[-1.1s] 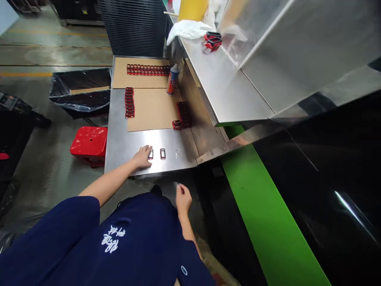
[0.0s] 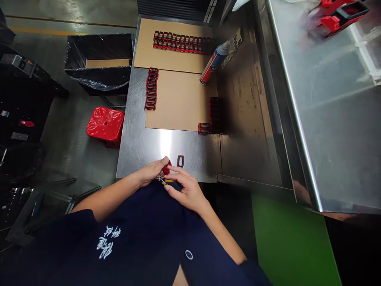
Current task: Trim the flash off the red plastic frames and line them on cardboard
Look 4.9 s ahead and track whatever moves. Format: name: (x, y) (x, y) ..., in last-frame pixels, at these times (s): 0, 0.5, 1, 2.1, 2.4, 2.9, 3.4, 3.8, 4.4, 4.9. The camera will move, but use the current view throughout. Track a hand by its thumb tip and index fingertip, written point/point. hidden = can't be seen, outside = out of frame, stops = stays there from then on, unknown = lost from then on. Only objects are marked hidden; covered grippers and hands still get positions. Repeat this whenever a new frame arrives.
red and black plastic frame: (167, 168) (165, 168) (162, 170) (165, 177) (165, 177) (165, 178) (156, 170) (153, 166) (151, 118) (155, 108)
small yellow-handled cutters: (163, 181) (178, 169) (187, 175) (177, 189) (177, 189) (176, 191) (175, 183) (175, 181) (188, 181) (194, 185)
left hand: (167, 156)/(171, 171) (166, 187)/(172, 156) (162, 188)/(169, 160) (167, 194)/(174, 164) (166, 193)/(173, 165) (165, 193)/(173, 165) (157, 191)/(161, 161) (150, 184)/(157, 157) (155, 124)/(148, 117) (164, 120)/(153, 111)
right hand: (168, 187)/(165, 179) (183, 171)/(175, 169) (188, 181)/(186, 172) (174, 197)/(171, 195) (174, 197)/(171, 195) (174, 197)/(170, 194) (178, 192)/(179, 190) (177, 190)/(178, 189) (190, 187)/(189, 188) (197, 191)/(195, 191)

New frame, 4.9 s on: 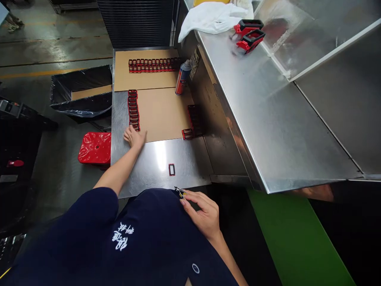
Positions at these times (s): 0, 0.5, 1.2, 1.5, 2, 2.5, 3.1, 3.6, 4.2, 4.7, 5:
red and black plastic frame: (171, 169) (167, 168) (162, 196) (161, 198) (161, 195) (160, 194) (159, 195) (158, 194) (148, 182) (135, 137) (135, 134)
small yellow-handled cutters: (179, 192) (185, 186) (172, 199) (171, 204) (171, 203) (171, 201) (169, 202) (164, 202) (181, 176) (186, 171) (186, 170)
left hand: (149, 136)/(137, 129) (171, 175)/(171, 162) (161, 208)/(170, 188) (158, 207)/(166, 182) (158, 206)/(165, 180) (158, 204)/(164, 178) (159, 206)/(163, 179) (159, 206)/(162, 179) (151, 199)/(147, 173) (141, 139)/(132, 135) (146, 132)/(132, 127)
right hand: (185, 198)/(183, 198) (188, 191)/(187, 191) (172, 203)/(170, 205) (169, 210)/(167, 210) (168, 210)/(167, 209) (168, 210)/(166, 207) (167, 209)/(163, 206) (167, 208)/(161, 205) (180, 180)/(183, 176) (185, 173)/(187, 170) (185, 173)/(187, 169)

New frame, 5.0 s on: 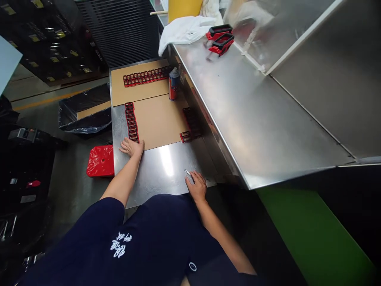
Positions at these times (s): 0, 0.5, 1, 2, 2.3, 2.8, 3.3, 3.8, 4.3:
red and black plastic frame: (185, 137) (184, 137) (180, 148) (158, 206) (153, 209) (154, 210) (154, 209) (152, 207) (146, 200)
red and black plastic frame: hidden hidden (175, 157) (162, 161) stops
small yellow-handled cutters: (189, 174) (188, 176) (189, 174) (170, 210) (165, 215) (167, 218) (167, 216) (163, 215) (165, 200)
left hand: (144, 141)/(131, 137) (191, 142)/(189, 137) (175, 168)/(174, 160) (158, 216)/(160, 186) (155, 221)/(156, 190) (157, 221)/(157, 192) (158, 219)/(157, 190) (157, 217)/(155, 189) (150, 215)/(145, 183)
right hand: (187, 176)/(190, 173) (188, 177)/(190, 173) (187, 177)/(189, 173) (167, 218)/(165, 216) (164, 223)/(161, 223) (165, 227)/(163, 226) (165, 226)/(161, 224) (163, 223)/(156, 221) (171, 207)/(169, 206)

